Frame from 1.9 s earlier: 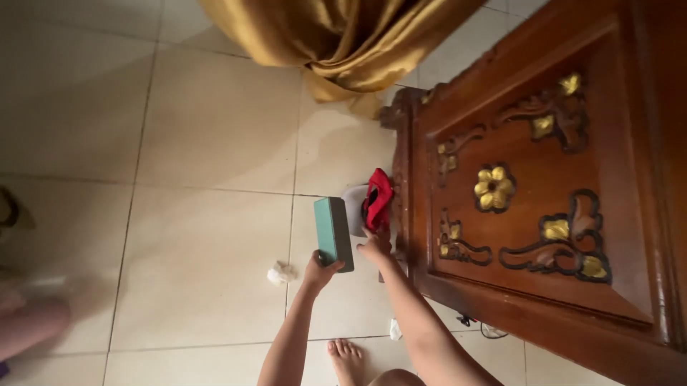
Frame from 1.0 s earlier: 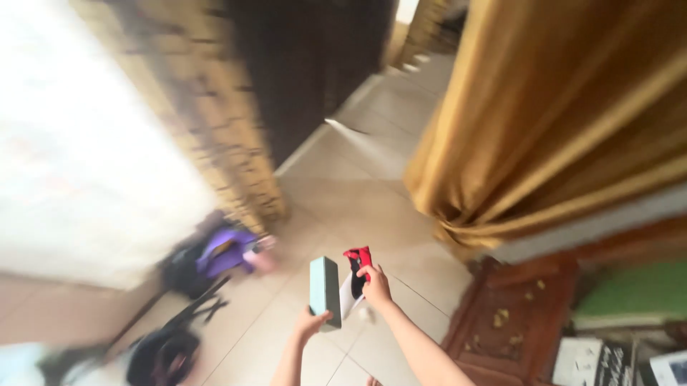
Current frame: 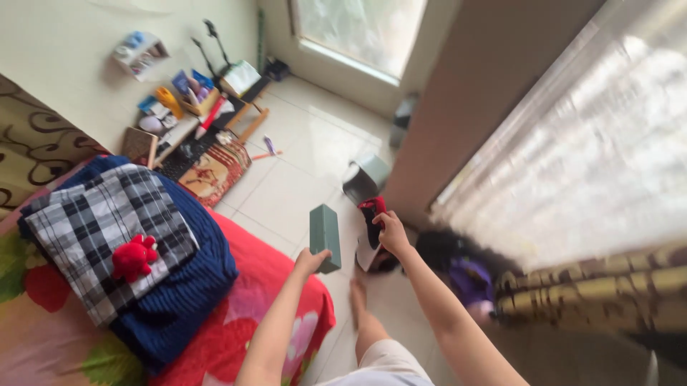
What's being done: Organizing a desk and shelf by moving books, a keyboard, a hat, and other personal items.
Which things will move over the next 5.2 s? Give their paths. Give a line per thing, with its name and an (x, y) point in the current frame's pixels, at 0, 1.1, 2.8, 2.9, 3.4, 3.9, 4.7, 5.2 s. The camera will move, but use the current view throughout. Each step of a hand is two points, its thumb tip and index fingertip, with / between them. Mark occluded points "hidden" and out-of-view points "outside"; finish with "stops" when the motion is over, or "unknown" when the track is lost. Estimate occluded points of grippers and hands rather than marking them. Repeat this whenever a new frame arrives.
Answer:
green rectangular case: (324, 238) (241, 75) outside outside outside outside outside outside
red baseball cap: (371, 223) (267, 79) outside outside outside outside outside outside
left hand: (335, 253)/(323, 253) (237, 76)/(246, 87) outside outside outside outside outside outside
right hand: (383, 229)/(373, 221) (278, 85)/(265, 79) outside outside outside outside outside outside

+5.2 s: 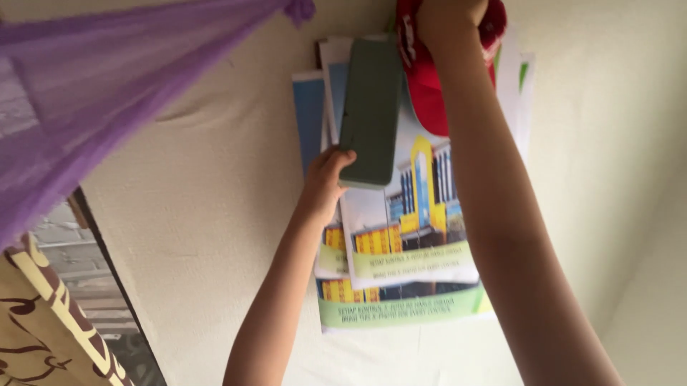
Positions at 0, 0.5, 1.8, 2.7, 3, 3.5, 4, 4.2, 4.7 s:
green rectangular case: (370, 113) (376, 186) outside outside outside outside outside stops
red baseball cap: (438, 62) (473, 132) hidden hidden hidden hidden hidden hidden hidden
left hand: (352, 154)/(357, 153) (358, 232)/(365, 228) outside outside outside outside outside outside outside

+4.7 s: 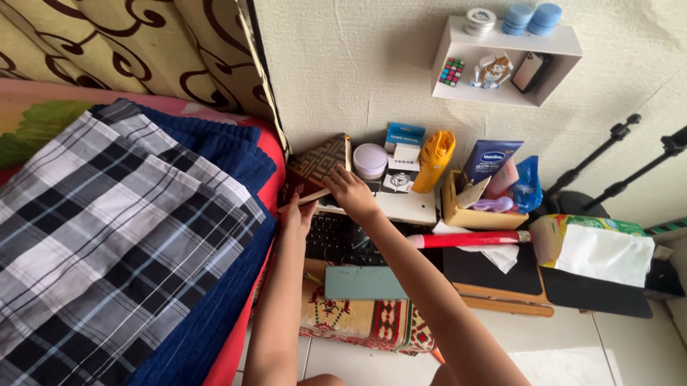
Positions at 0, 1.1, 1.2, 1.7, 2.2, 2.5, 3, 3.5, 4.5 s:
black and gold patterned book: (319, 169) (296, 135) (288, 140) (294, 138) (286, 152) (290, 145) (288, 147) (287, 160) (287, 160)
black keyboard: (341, 240) (341, 240) (341, 240) (341, 240) (341, 240) (341, 240) (341, 240) (352, 237) (357, 240)
left hand: (296, 189)/(297, 193) (299, 162)/(258, 145) (293, 166)/(255, 150) (299, 167)/(274, 152) (289, 177)/(270, 164) (292, 173)/(273, 162) (292, 177)/(271, 174) (320, 225)/(318, 210) (292, 216)/(285, 211)
right hand: (333, 186)/(323, 179) (330, 218)/(324, 189) (331, 224)/(320, 194) (343, 227)/(334, 202) (327, 221)/(317, 200) (328, 218)/(318, 199) (323, 239)/(321, 227) (326, 235)/(333, 213) (321, 240)/(333, 217)

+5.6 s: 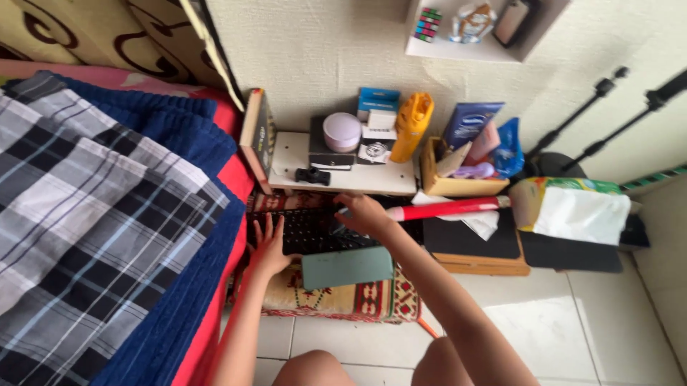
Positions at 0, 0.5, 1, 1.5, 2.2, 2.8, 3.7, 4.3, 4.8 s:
black keyboard: (322, 231) (304, 222) stops
giant red pencil-shaped pen: (449, 208) (438, 210) (465, 152) (523, 91) (448, 108) (435, 122) stops
loose white tissue: (474, 221) (474, 221) (474, 221) (474, 221) (474, 221) (456, 210) (508, 252) (547, 342) (547, 342)
orange toothbrush: (426, 327) (426, 327) (426, 327) (426, 327) (426, 327) (426, 327) (426, 327) (443, 336) (465, 330)
purple toothpaste tube: (462, 318) (462, 318) (462, 318) (462, 318) (462, 318) (462, 318) (462, 318) (462, 318) (485, 314)
left hand: (300, 256)/(282, 216) (384, 227)/(380, 201) (434, 216)/(425, 188) (458, 164)/(444, 150) (449, 151)/(443, 149) (434, 214)/(439, 199) (467, 240)/(470, 237) (435, 322)/(438, 325) (437, 323)/(442, 328)
right hand: (337, 215)/(335, 202) (421, 223)/(416, 203) (459, 162)/(472, 151) (530, 93)/(550, 85) (464, 136)/(475, 121) (451, 221)/(450, 201) (488, 240)/(481, 229) (480, 323)/(465, 304) (487, 312)/(481, 308)

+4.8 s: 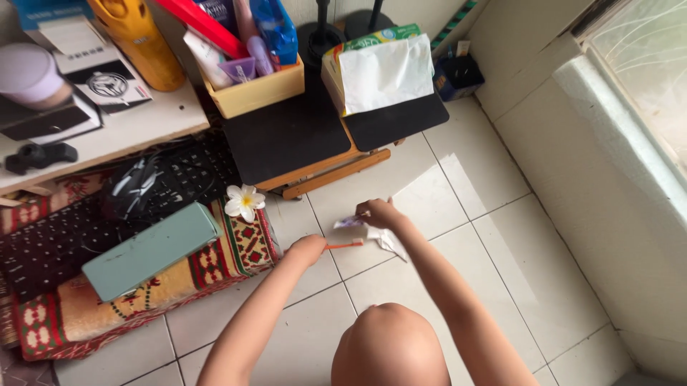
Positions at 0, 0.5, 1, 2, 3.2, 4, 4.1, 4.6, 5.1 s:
black wired mouse: (130, 187) (130, 187) (130, 187) (130, 187) (130, 187) (130, 187) (130, 186) (128, 184) (133, 170)
orange toothbrush: (341, 246) (271, 123) (177, 37) (169, 55) stops
purple toothpaste tube: (352, 222) (300, 123) (215, 6) (223, 58) stops
white flower hair clip: (245, 202) (245, 202) (245, 202) (245, 202) (225, 103) (251, 129) (264, 121) stops
left hand: (315, 252)/(322, 253) (278, 148)/(287, 139) (193, 57)/(197, 55) (191, 120)/(174, 110) (216, 113)/(215, 112) (181, 132)/(180, 128) (139, 150)/(140, 147) (137, 203)/(90, 177) (134, 180)/(103, 177)
right hand: (357, 218)/(353, 216) (316, 121)/(313, 122) (229, 47)/(222, 49) (211, 133)/(216, 130) (224, 119)/(229, 84) (225, 114)/(234, 108) (194, 143)/(194, 134) (146, 228)/(144, 190) (177, 258)/(174, 204)

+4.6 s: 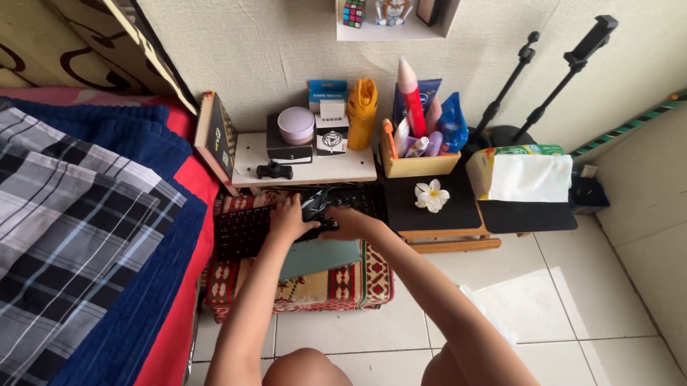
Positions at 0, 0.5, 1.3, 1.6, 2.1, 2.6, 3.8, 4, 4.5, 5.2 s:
black wired mouse: (312, 207) (327, 197) (410, 197) (409, 195) (373, 201) (284, 211) (423, 197) (451, 188) (442, 179) (265, 227)
white flower hair clip: (432, 195) (432, 195) (440, 195) (444, 202) (404, 211) (339, 205) hidden hidden hidden hidden
green and yellow tissue pack: (521, 174) (521, 174) (521, 174) (521, 174) (521, 174) (521, 174) (532, 170) (529, 170) (496, 187) (343, 222)
left hand: (319, 222)/(297, 195) (336, 206)/(309, 198) (415, 204)/(392, 178) (412, 202)/(391, 177) (376, 209)/(355, 182) (299, 210)/(285, 195) (422, 203)/(404, 197) (446, 197)/(420, 189) (427, 178)/(409, 178) (283, 216)/(257, 215)
right hand: (322, 240)/(324, 214) (338, 269)/(338, 230) (434, 210)/(436, 182) (434, 218)/(436, 188) (397, 228)/(398, 194) (337, 224)/(338, 190) (474, 172)/(494, 159) (468, 184)/(497, 174) (452, 187)/(450, 182) (307, 250)/(298, 244)

